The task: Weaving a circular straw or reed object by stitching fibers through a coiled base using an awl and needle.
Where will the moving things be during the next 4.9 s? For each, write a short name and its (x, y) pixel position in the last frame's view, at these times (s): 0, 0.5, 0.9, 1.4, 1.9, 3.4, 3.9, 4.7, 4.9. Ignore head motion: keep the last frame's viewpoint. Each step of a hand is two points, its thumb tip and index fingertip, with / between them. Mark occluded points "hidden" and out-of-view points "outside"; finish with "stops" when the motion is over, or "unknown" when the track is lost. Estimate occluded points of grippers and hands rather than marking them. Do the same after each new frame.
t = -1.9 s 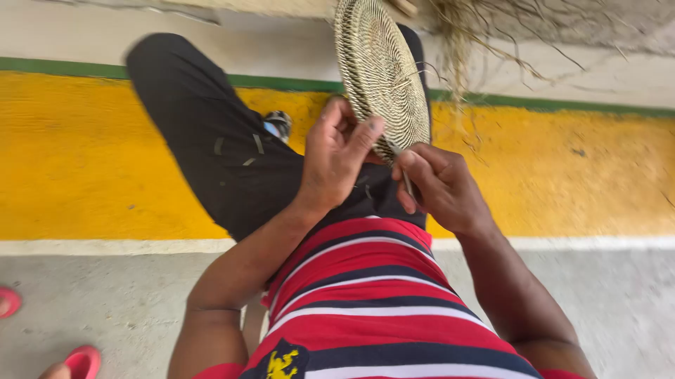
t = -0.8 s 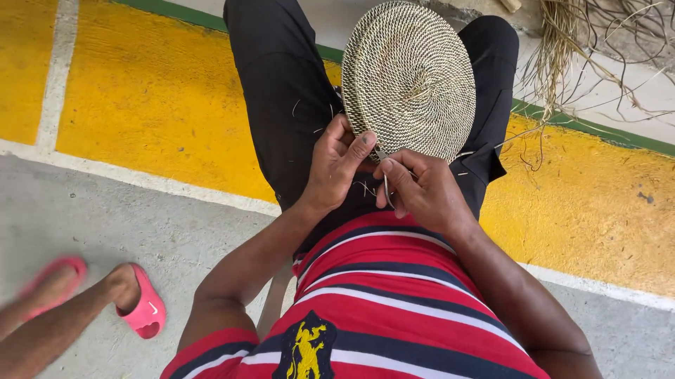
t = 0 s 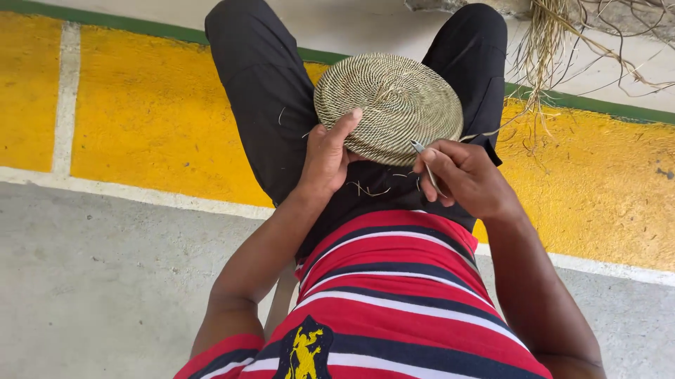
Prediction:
round woven straw tray: (388, 108) (412, 85) (402, 97) stops
small metal nippers: (428, 166) (416, 171) (395, 159) (401, 162) (400, 161) (400, 161) (400, 165) (401, 158) (406, 157)
left hand: (354, 115)/(364, 111) (358, 143)/(356, 119) (363, 155)/(364, 145) (364, 148)/(368, 137) stops
right hand: (429, 151)/(420, 173) (409, 162)/(402, 170) (395, 148)/(387, 165) (399, 150)/(391, 170) (401, 146)/(393, 169) (398, 147)/(387, 167) (400, 153)/(392, 173) (400, 146)/(393, 166) (404, 145)/(399, 168)

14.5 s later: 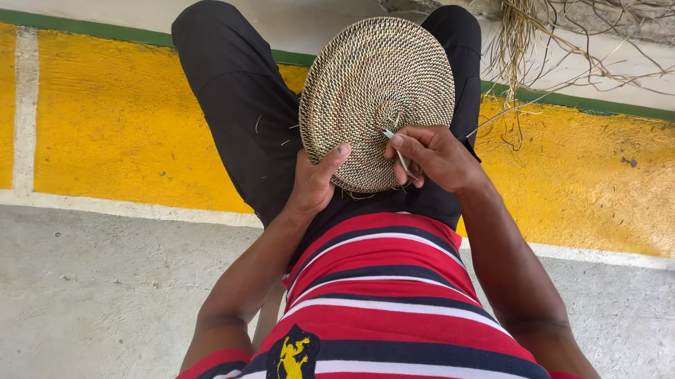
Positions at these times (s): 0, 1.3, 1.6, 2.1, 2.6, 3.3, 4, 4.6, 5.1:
small metal nippers: (400, 154) (394, 151) (396, 148) (397, 145) (392, 144) (393, 141) (403, 148) (410, 136) (412, 128)
right hand: (396, 135)/(389, 157) (393, 135)/(388, 160) (397, 133)/(390, 157) (399, 134)/(389, 149) (399, 135)/(383, 149) (399, 129)/(384, 147) (409, 134)/(395, 147) (410, 120)/(399, 144) (411, 110)/(405, 136)

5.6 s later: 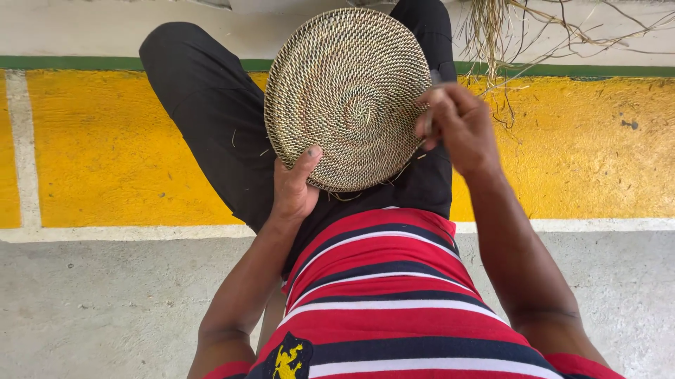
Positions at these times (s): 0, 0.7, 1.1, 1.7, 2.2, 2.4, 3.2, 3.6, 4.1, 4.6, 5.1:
round woven straw tray: (348, 100) (305, 44) (329, 69) outside (370, 18) (378, 27) (368, 39) (346, 47) (342, 57) (349, 60) (351, 56)
small metal nippers: (432, 100) outside outside (598, 37) (383, 100) (386, 100) (386, 96) (452, 61) (447, 48) (440, 58) (440, 59)
left hand: (315, 152)/(317, 130) (189, 134)/(192, 60) (235, 97)/(252, 15) (32, 56)/outside (318, 95)/(319, 76) (329, 109)/(331, 93) (342, 119)/(341, 103) (289, 90)/(283, 65) (288, 68)/(279, 27) (333, 93)/(253, 26) (346, 88)/(253, 26)
right hand: (435, 94)/(420, 102) (454, 39)/outside (402, 35)/outside (581, 53)/(554, 20) (387, 91)/(371, 101) (391, 87)/(374, 99) (393, 80)/(378, 111) (442, 63)/(435, 76) (414, 68)/(425, 54) (392, 82)/(428, 57) (390, 82)/(430, 57)

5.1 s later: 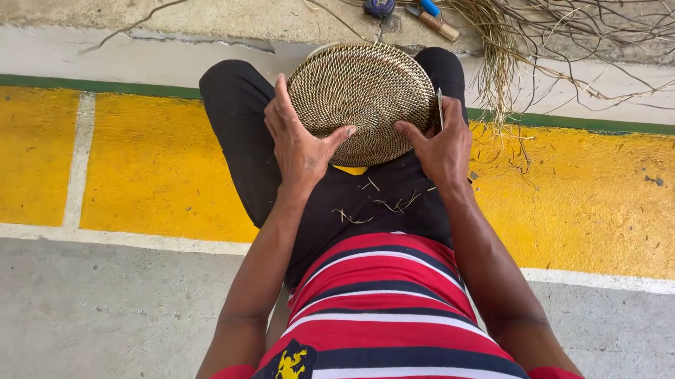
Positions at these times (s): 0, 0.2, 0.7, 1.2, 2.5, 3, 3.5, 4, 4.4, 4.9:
round woven straw tray: (361, 104) (364, 104) (372, 127) (365, 109) (354, 107) (364, 139) (361, 160) (350, 167) (356, 164) (352, 161)
small metal nippers: (440, 109) (444, 111) (438, 110) (474, 115) (430, 160) (452, 153) (447, 174) (450, 160) (445, 152) (439, 129)
left hand: (355, 130)/(279, 79) (357, 132)/(280, 79) (356, 139)/(318, 123) (323, 141)/(315, 143) (292, 143)/(302, 149) (292, 134)/(302, 134) (300, 132)/(297, 134) (299, 138)/(297, 135) (303, 136)/(301, 131) (303, 133)/(300, 128)
right hand: (395, 126)/(432, 107) (402, 127)/(435, 110) (394, 129)/(433, 93) (434, 122)/(464, 103) (430, 151)/(429, 153) (440, 147)/(441, 146) (429, 178)/(429, 173) (431, 171)/(431, 165) (428, 155)/(425, 152) (423, 134)/(421, 131)

